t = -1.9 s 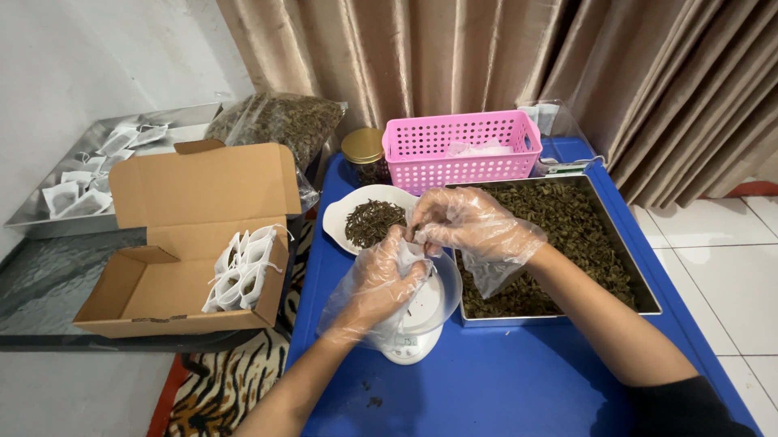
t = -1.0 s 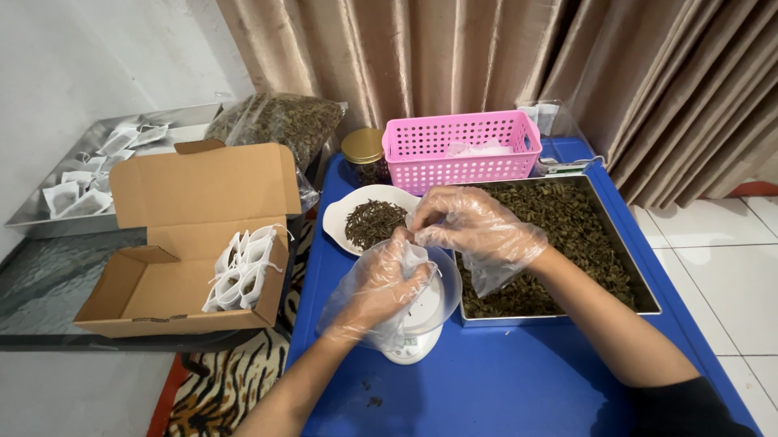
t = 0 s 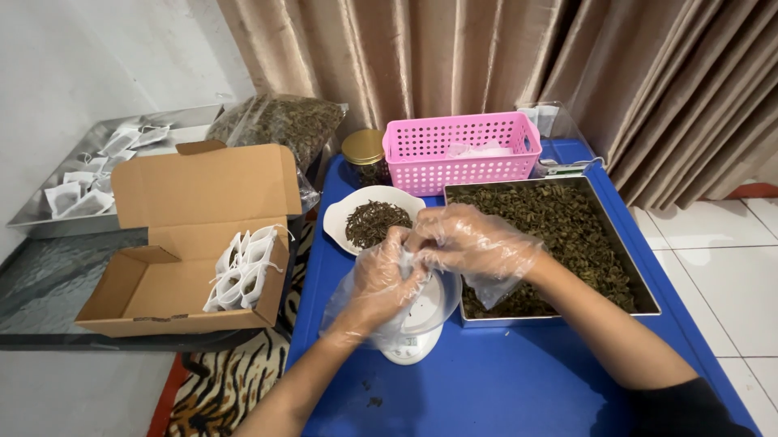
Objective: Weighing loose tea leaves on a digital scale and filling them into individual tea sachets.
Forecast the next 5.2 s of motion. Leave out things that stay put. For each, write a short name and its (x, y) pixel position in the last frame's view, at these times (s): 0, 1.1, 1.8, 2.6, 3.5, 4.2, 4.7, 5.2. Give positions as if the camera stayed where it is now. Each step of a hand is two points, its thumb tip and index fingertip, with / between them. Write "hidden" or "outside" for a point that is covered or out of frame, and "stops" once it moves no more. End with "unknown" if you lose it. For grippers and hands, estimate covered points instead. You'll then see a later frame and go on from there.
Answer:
white tea sachet: (407, 260) (407, 249) (410, 236) (380, 238) (383, 238) (389, 239) (418, 261) (414, 262)
left hand: (429, 261)/(416, 243) (405, 234)/(399, 231) (413, 246)/(405, 212) (402, 239)/(391, 228) (408, 241)/(394, 233) (416, 244)/(400, 231) (433, 274)/(420, 245) (434, 276)/(418, 236)
right hand: (422, 258)/(419, 258) (425, 246)/(415, 241) (414, 243)/(412, 246) (422, 286)/(415, 275) (393, 288)/(394, 294) (431, 269)/(420, 263) (435, 247)/(420, 244) (434, 246)/(415, 242)

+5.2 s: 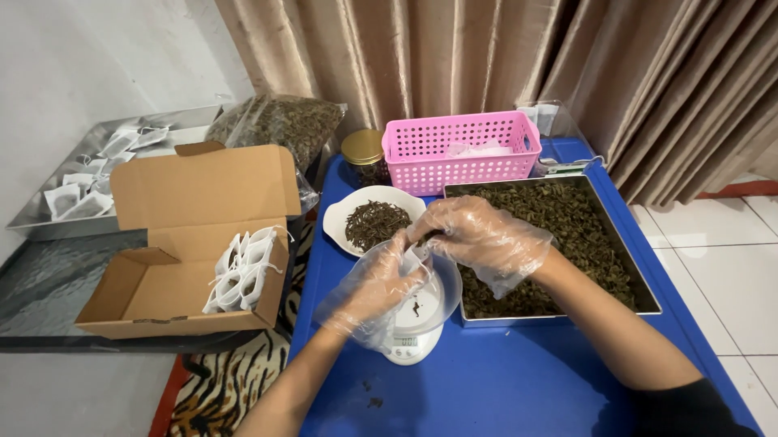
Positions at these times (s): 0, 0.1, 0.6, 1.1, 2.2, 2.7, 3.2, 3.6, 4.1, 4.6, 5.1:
white tea sachet: (413, 261) (413, 261) (414, 261) (414, 260) (406, 259) (409, 257) (407, 257) (405, 247) (405, 251) (387, 229) (373, 226)
left hand: (433, 274)/(417, 234) (430, 274)/(418, 231) (446, 271)/(433, 227) (439, 273)/(425, 237) (431, 267)/(422, 249) (409, 232)/(412, 232) (407, 235)/(408, 242) (397, 232)/(399, 238) (407, 237)/(410, 245) (406, 234)/(400, 218) (395, 226)/(389, 215)
right hand: (433, 245)/(414, 241) (431, 245)/(413, 241) (430, 248)/(414, 242) (429, 240)/(414, 239) (413, 257)/(408, 250) (424, 239)/(415, 241) (416, 266)/(411, 260) (410, 249)/(405, 243) (416, 258)/(412, 262) (417, 223)/(411, 220) (406, 300)/(406, 299)

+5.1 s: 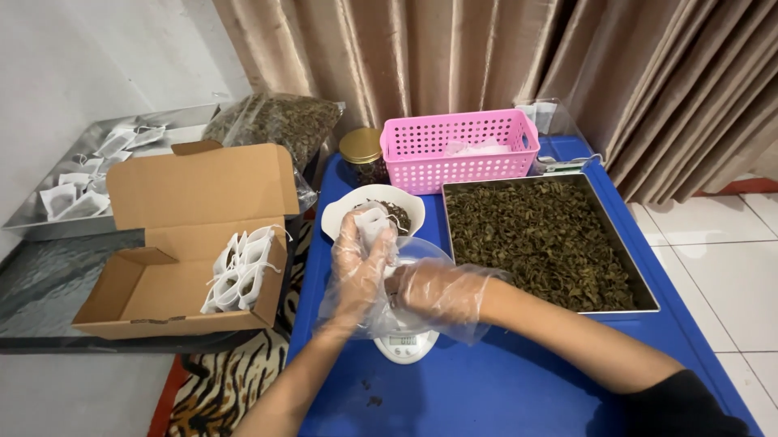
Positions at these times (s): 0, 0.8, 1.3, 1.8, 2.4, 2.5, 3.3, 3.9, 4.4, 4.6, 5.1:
white tea sachet: (372, 226) (381, 228) (381, 230) (380, 230) (380, 228) (379, 228) (416, 258) (414, 256) stops
left hand: (394, 225)/(388, 215) (405, 227)/(395, 215) (406, 232)/(393, 213) (409, 235)/(396, 216) (405, 234)/(394, 209) (404, 235)/(393, 211) (433, 275)/(426, 241) (433, 270)/(423, 230) (432, 271)/(423, 235) (429, 273)/(423, 235) (444, 265)/(429, 228)
right hand: (405, 300)/(405, 299) (441, 285)/(402, 271) (410, 315)/(403, 288) (405, 280)/(403, 284) (410, 294)/(408, 293) (415, 286)/(411, 285) (430, 240)/(424, 236) stops

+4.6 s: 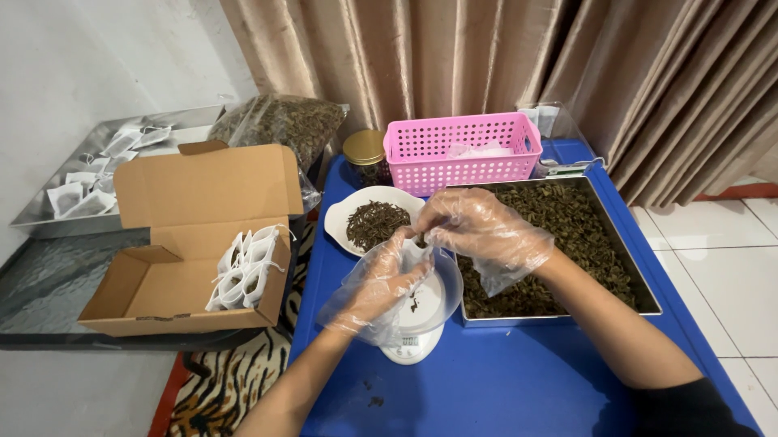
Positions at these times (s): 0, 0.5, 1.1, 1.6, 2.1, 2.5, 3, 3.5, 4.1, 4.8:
white tea sachet: (415, 254) (413, 252) (417, 247) (411, 246) (409, 241) (405, 241) (393, 228) (395, 230) (403, 233) (426, 255)
left hand: (432, 273)/(426, 235) (446, 265)/(432, 228) (415, 238)/(411, 235) (419, 243)/(413, 239) (406, 232)/(400, 229) (408, 232)/(403, 230) (389, 223)/(381, 223) (392, 225)/(384, 224) (397, 227)/(385, 224) (433, 256)/(421, 251)
right hand: (432, 238)/(420, 232) (430, 238)/(422, 234) (432, 237)/(422, 236) (430, 248)/(419, 247) (428, 235)/(418, 230) (424, 242)/(415, 237) (423, 303)/(401, 284) (407, 283)/(400, 281) (411, 305)/(406, 302) (445, 234)/(439, 236)

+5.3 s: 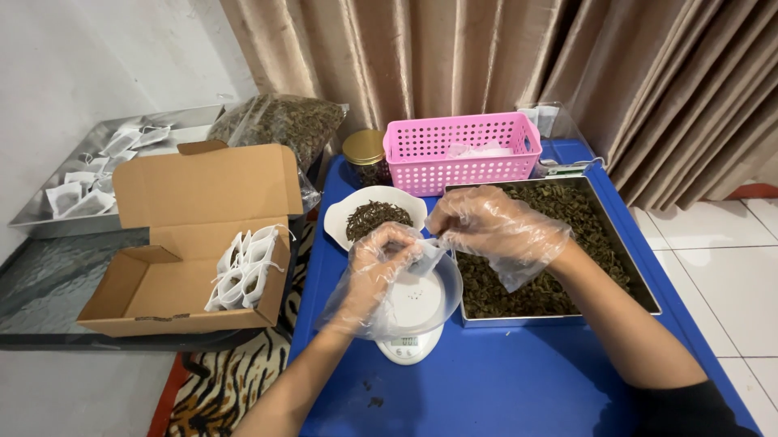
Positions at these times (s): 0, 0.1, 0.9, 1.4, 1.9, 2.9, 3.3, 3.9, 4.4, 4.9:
white tea sachet: (425, 255) (426, 255) (421, 249) (417, 252) (409, 248) (255, 253) (204, 244) (169, 243) (200, 286) (210, 292)
left hand: (427, 250)/(417, 247) (426, 249)/(418, 247) (420, 241)/(410, 239) (421, 241)/(412, 238) (414, 237)/(405, 232) (237, 256)/(224, 243) (178, 261)/(176, 269) (163, 249)/(148, 269) (182, 298)/(186, 304) (204, 305)/(175, 306)
right hand: (446, 244)/(435, 236) (445, 243)/(433, 233) (442, 239)/(432, 237) (432, 250)/(427, 247) (429, 243)/(430, 247) (496, 261)/(489, 251) (494, 267)/(489, 257) (492, 273)/(483, 261) stops

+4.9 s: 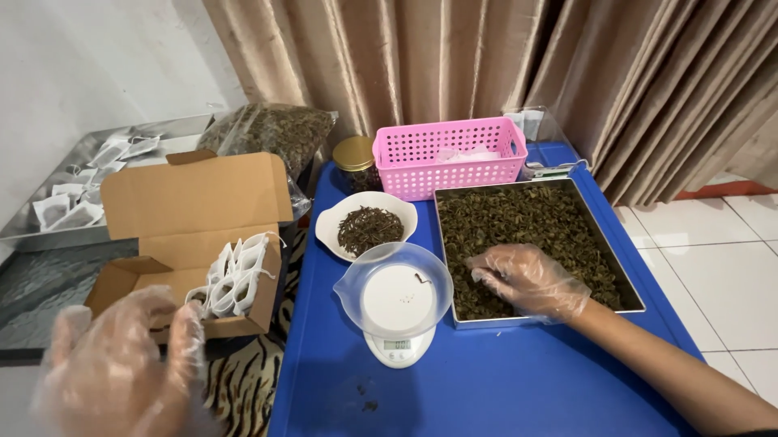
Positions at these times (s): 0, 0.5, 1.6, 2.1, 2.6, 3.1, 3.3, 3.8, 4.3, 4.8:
pinch of dried tea leaves: hidden hidden hidden hidden hidden (498, 210) (489, 210) (408, 264) (397, 287) (403, 287)
left hand: (191, 310)/(161, 313) (434, 294)/(436, 270) (414, 269)/(416, 249) (412, 268)/(414, 247) (411, 268)/(413, 246) (406, 264)/(407, 245) (401, 262)/(401, 244) (393, 250)/(389, 235) stops
right hand: (478, 274)/(469, 264) (471, 260)/(462, 232) (511, 227)/(497, 215) (506, 226)/(495, 218) (498, 253)/(494, 237) (498, 225)/(492, 215) (493, 224)/(480, 217) (418, 280)/(404, 266) (409, 290)/(407, 275) (416, 248)/(402, 245)

